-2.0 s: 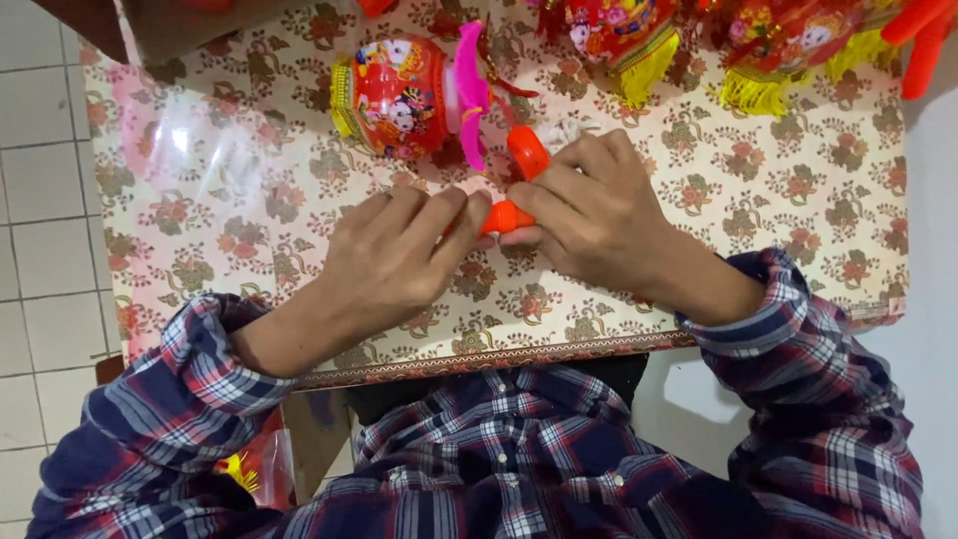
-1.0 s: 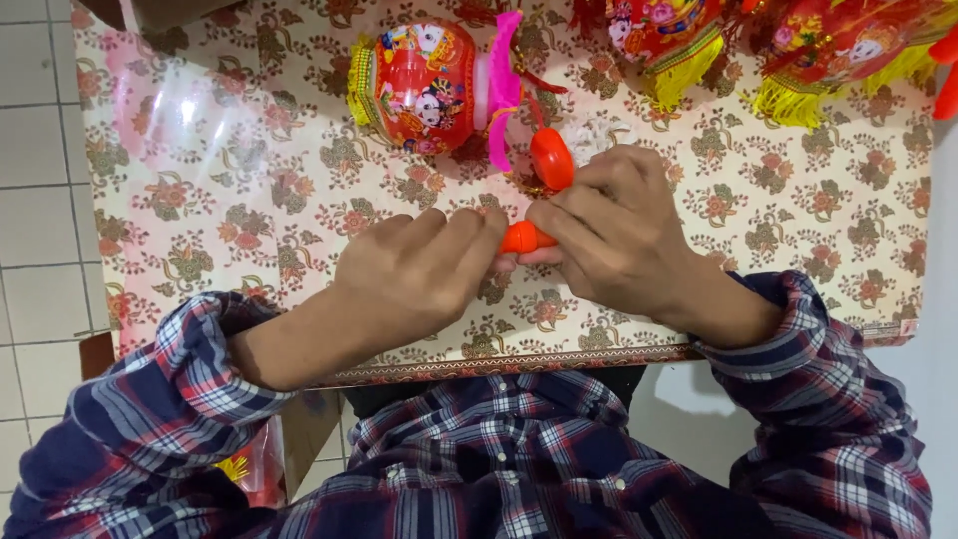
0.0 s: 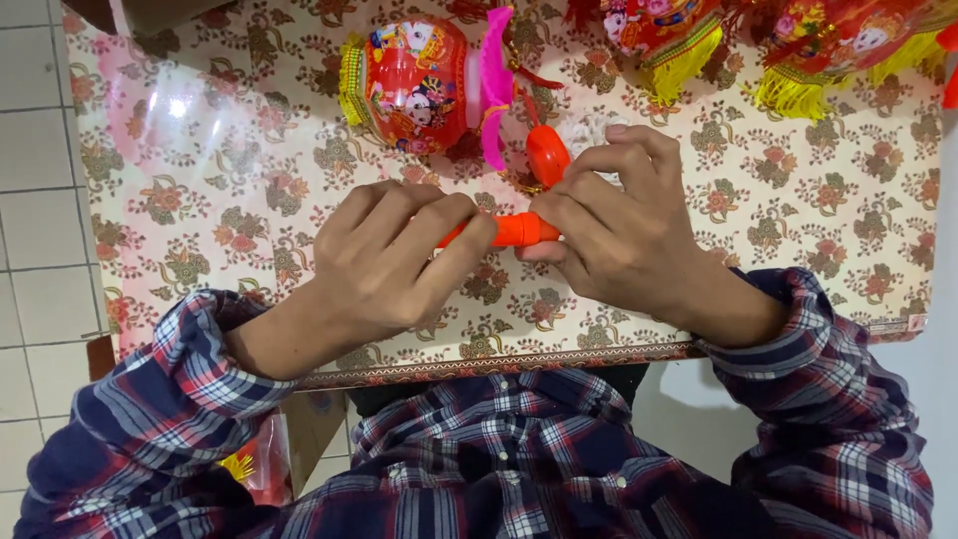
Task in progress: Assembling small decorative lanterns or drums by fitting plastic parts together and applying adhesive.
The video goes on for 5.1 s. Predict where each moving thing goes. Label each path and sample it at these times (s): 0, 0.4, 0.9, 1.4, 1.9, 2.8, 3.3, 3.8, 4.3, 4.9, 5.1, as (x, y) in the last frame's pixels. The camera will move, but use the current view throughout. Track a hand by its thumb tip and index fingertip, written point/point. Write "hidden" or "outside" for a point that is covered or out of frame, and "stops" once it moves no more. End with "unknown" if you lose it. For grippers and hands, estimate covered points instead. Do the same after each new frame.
orange plastic handle tube: (479, 232) (481, 228) (480, 228) (482, 231) (480, 227) (478, 237) (461, 212) (456, 220) (470, 214) (485, 225) (495, 225)
orange handle cap: (543, 228) (542, 224) (541, 221) (541, 222) (540, 223) (530, 222) (534, 216) (492, 232) (492, 232) hidden hidden
blue and white battery: hidden hidden hidden hidden hidden hidden hidden hidden (634, 229) (650, 172) (693, 175)
blue and white battery: hidden hidden hidden hidden hidden hidden hidden hidden (652, 230) (651, 207) (680, 222)
left hand: (488, 205)/(479, 218) (512, 249)/(474, 210) (504, 230)/(468, 215) (514, 274)/(488, 206) (513, 249)/(476, 206) (510, 255)/(477, 217) (467, 244)/(461, 213) (481, 246)/(466, 212) (477, 236)/(491, 185) (491, 244)/(499, 190) (488, 250)/(508, 184)
right hand: (522, 254)/(542, 209) (517, 244)/(542, 197) (515, 240)/(541, 194) (521, 234)/(543, 194) (515, 238)/(542, 196) (511, 214)/(534, 202) (521, 221)/(538, 187) (587, 173)/(542, 190) (652, 277)/(611, 222) (655, 191)/(632, 165) (686, 200)/(652, 176)

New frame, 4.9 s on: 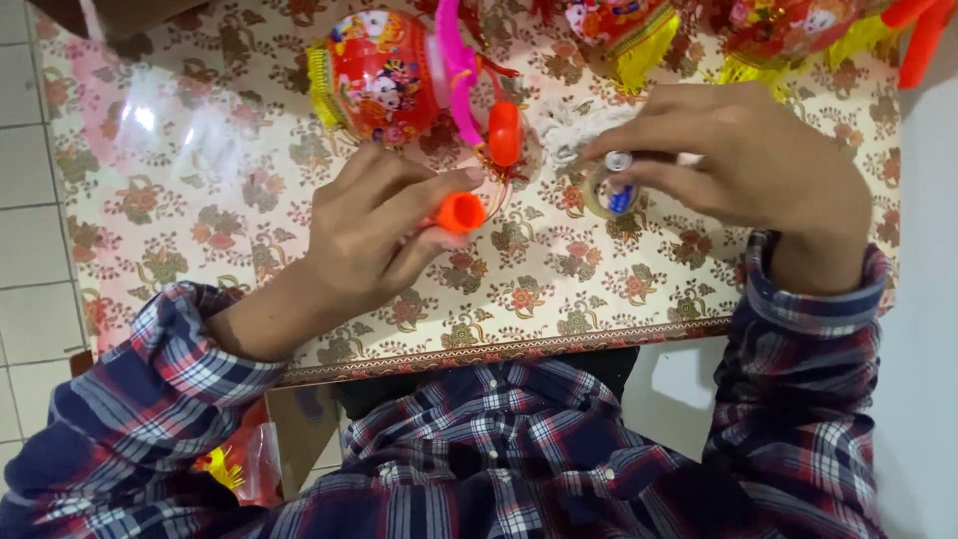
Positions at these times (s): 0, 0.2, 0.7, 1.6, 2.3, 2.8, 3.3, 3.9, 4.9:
orange plastic handle tube: (457, 214) (466, 213) (472, 215) (473, 216) (471, 205) (474, 212) (476, 216) (482, 221) (463, 226)
blue and white battery: (617, 160) (655, 160) (615, 189) (535, 157) (518, 205) (527, 195) (503, 213) hidden hidden
blue and white battery: (620, 195) (646, 206) (626, 244) (550, 187) (588, 251) hidden hidden (595, 224) (497, 204)
left hand: (463, 232)/(469, 180) (460, 237)/(476, 173) (464, 237)/(476, 187) (465, 234)/(479, 189) (469, 220)/(476, 184) (476, 233)/(475, 187) (473, 232)/(478, 192) (476, 232)/(476, 208) (492, 223)/(494, 206)
right hand: (622, 178)/(599, 155) (650, 184)/(617, 163) (640, 217)/(610, 189) (551, 142)/(516, 149) (527, 165)/(529, 178) (501, 210)/(504, 193) (499, 237)/(499, 200) (694, 122)/(579, 134) (537, 223)/(479, 168)

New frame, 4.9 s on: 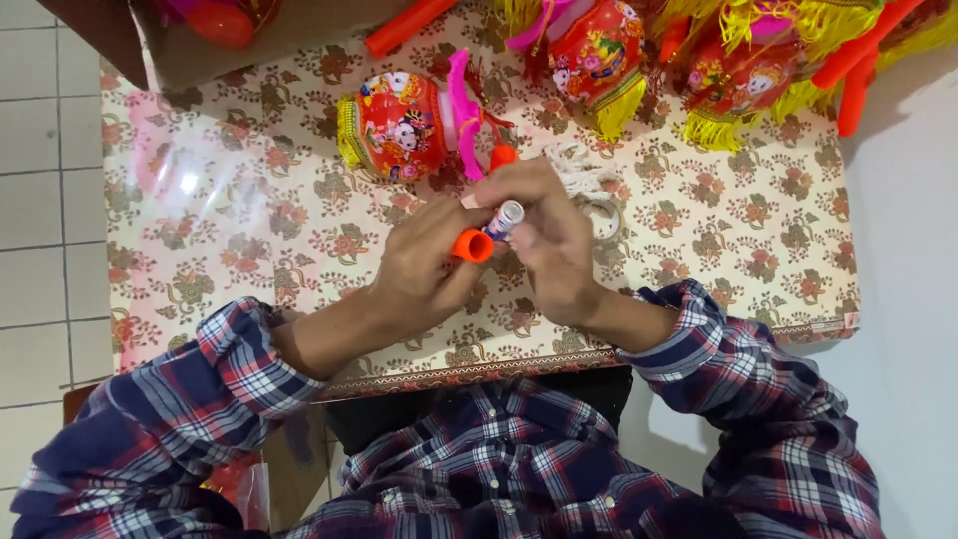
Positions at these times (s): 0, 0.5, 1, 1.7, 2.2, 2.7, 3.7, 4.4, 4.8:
orange plastic handle tube: (472, 246) (472, 221) (473, 219) (467, 223) (405, 217) (435, 221) (451, 218) (458, 226) (442, 252)
orange handle cap: hidden (473, 248) hidden hidden (456, 251) (481, 233) (485, 215) (483, 216) (487, 237)
blue and white battery: (504, 220) (550, 187) (524, 224) (499, 225) (476, 218) (457, 213) hidden hidden hidden
left hand: (497, 243)/(499, 229) (469, 230)/(483, 165) (485, 233)/(492, 191) (481, 236)/(484, 209) (436, 218)/(421, 228) (465, 222)/(463, 203) (468, 224)/(471, 202) (456, 218)/(467, 239) (451, 230)/(466, 271)
right hand: (539, 233)/(488, 192) (565, 205)/(541, 163) (493, 227)/(498, 211) (498, 238)/(466, 184) (486, 279)/(475, 243) (485, 246)/(477, 224) (483, 223)/(483, 212) (489, 220)/(473, 225) (485, 247)/(475, 229)

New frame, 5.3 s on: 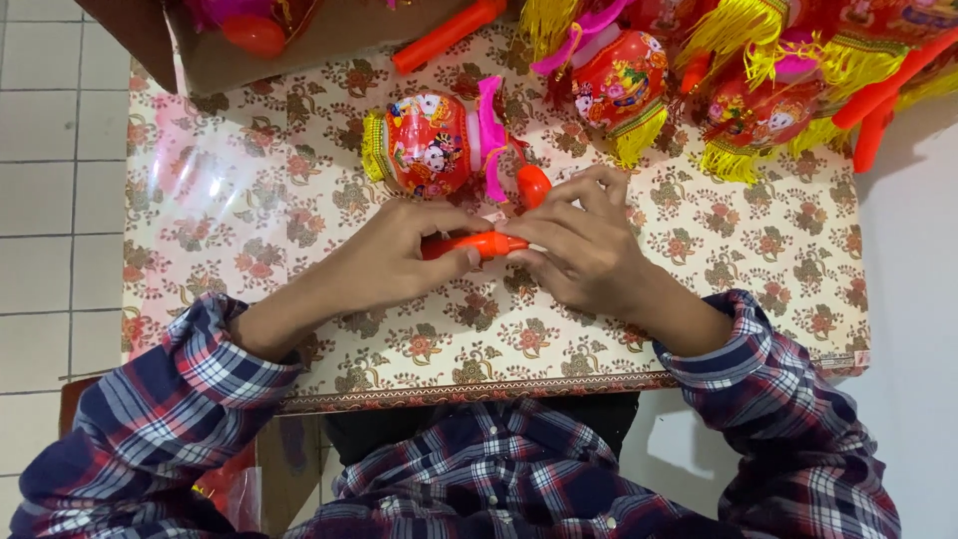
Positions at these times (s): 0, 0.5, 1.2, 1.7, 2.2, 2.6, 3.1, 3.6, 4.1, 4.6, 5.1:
orange plastic handle tube: (461, 247) (467, 240) (463, 234) (468, 236) (465, 236) (470, 236) (477, 246) (499, 254) (464, 240) (377, 153) (400, 148)
orange handle cap: (510, 244) (515, 236) (521, 230) (524, 227) (522, 227) (521, 231) (529, 230) (530, 245) (525, 221) (359, 86) (404, 87)
red lantern with pink roof: (431, 145) (431, 145) (431, 145) (431, 145) (431, 145) (431, 145) (431, 145) (431, 145) (450, 139) (478, 252) (516, 197)
left hand: (483, 252)/(496, 238) (482, 248)/(493, 237) (485, 248)/(473, 231) (481, 256)/(476, 231) (476, 253)/(474, 229) (479, 235)/(476, 255) (491, 256)/(480, 243) (494, 275)/(492, 242) (468, 268)/(474, 214) (367, 208)/(394, 121) (391, 169)/(416, 131)
right hand: (506, 258)/(501, 229) (513, 249)/(506, 224) (521, 241)/(515, 215) (521, 239)/(517, 212) (519, 242)/(516, 213) (517, 246)/(515, 221) (520, 236)/(520, 216) (533, 231)/(529, 232) (622, 196)/(604, 150) (496, 291)/(481, 211) (527, 238)/(531, 161)

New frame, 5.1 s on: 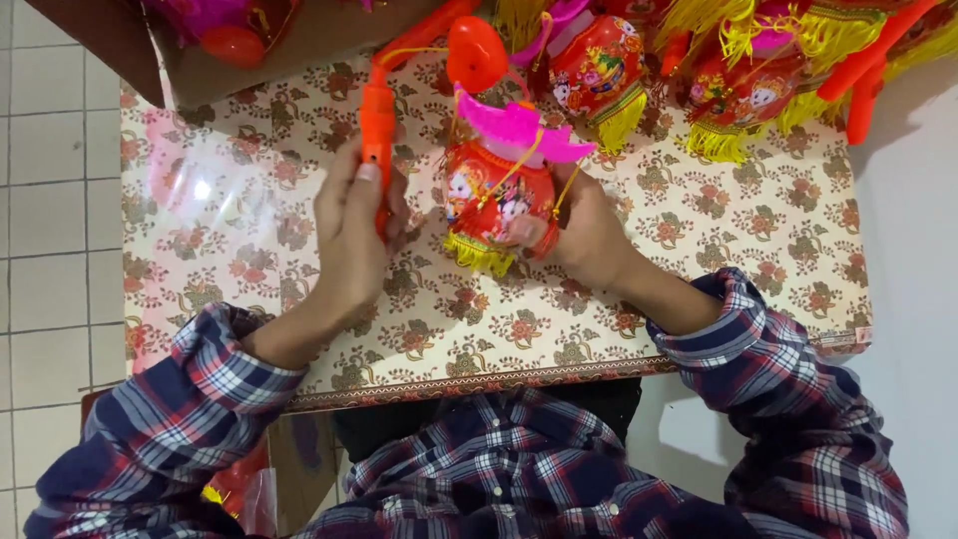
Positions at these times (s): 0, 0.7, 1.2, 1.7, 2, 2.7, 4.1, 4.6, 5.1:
orange plastic handle tube: (377, 150) (396, 167) (390, 160) (383, 167) (365, 174) (440, 235) (458, 247) stops
orange handle cap: (377, 90) (407, 114) (399, 101) (395, 107) (414, 150) (474, 227) (491, 239) (487, 243) (484, 244)
red lantern with pink roof: (498, 192) (493, 196) (494, 196) (510, 169) (532, 158) (516, 124) (523, 127) stops
left hand: (369, 171)/(394, 132) (379, 160)/(423, 188) (380, 168)/(418, 176) (366, 163)/(414, 169) (393, 190)/(362, 139) (450, 249)/(431, 217) (459, 273)/(453, 233) (460, 259)/(451, 230) (463, 252)/(454, 231)
right hand: (509, 231)/(510, 155) (500, 241)/(501, 162) (501, 235)/(502, 155) (505, 222)/(508, 150) (510, 199)/(555, 138) (542, 171)/(575, 109) (474, 255)/(488, 217) (474, 262)/(489, 224) (478, 258)/(490, 228)

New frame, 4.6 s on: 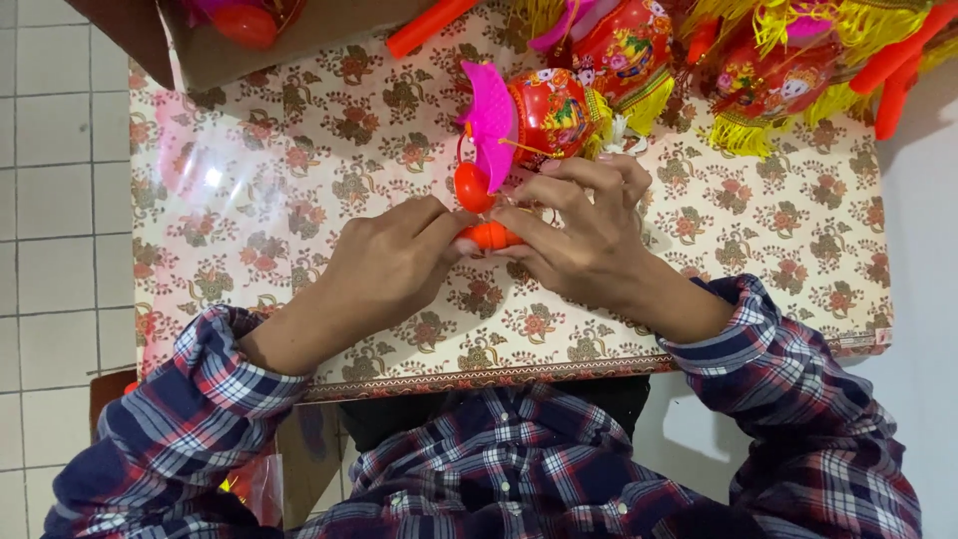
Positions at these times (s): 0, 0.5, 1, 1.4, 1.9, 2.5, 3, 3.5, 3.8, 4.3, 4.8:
orange plastic handle tube: (473, 237) (474, 236) (470, 238) (466, 249) (388, 247) (525, 250) (513, 194) (552, 162) (596, 174) (483, 250) (486, 256)
orange handle cap: (504, 235) (502, 236) (496, 238) (495, 245) (484, 243) (485, 253) (486, 261) (486, 261) (486, 261) hidden hidden
blue and white battery: hidden hidden hidden hidden hidden hidden hidden hidden (636, 182) (635, 225) hidden
blue and white battery: hidden hidden hidden hidden (434, 217) (551, 248) (616, 221) (620, 213) (620, 213) (620, 213) hidden
left hand: (476, 251)/(467, 221) (480, 244)/(469, 222) (480, 247)/(469, 226) (486, 264)/(475, 246) (417, 209)/(456, 224) (535, 257)/(543, 266) (535, 205)/(555, 179) (574, 216)/(601, 214) (594, 160)/(594, 163) (515, 276)/(483, 231) (507, 277)/(494, 256)
right hand: (491, 254)/(506, 215) (495, 251)/(507, 220) (494, 249)/(500, 218) (491, 250)/(495, 232) (483, 259)/(498, 236) (563, 249)/(561, 226) (628, 211)/(611, 194) (614, 224)/(576, 214) (653, 205)/(640, 183) (653, 219)/(634, 202) (533, 279)/(528, 236)

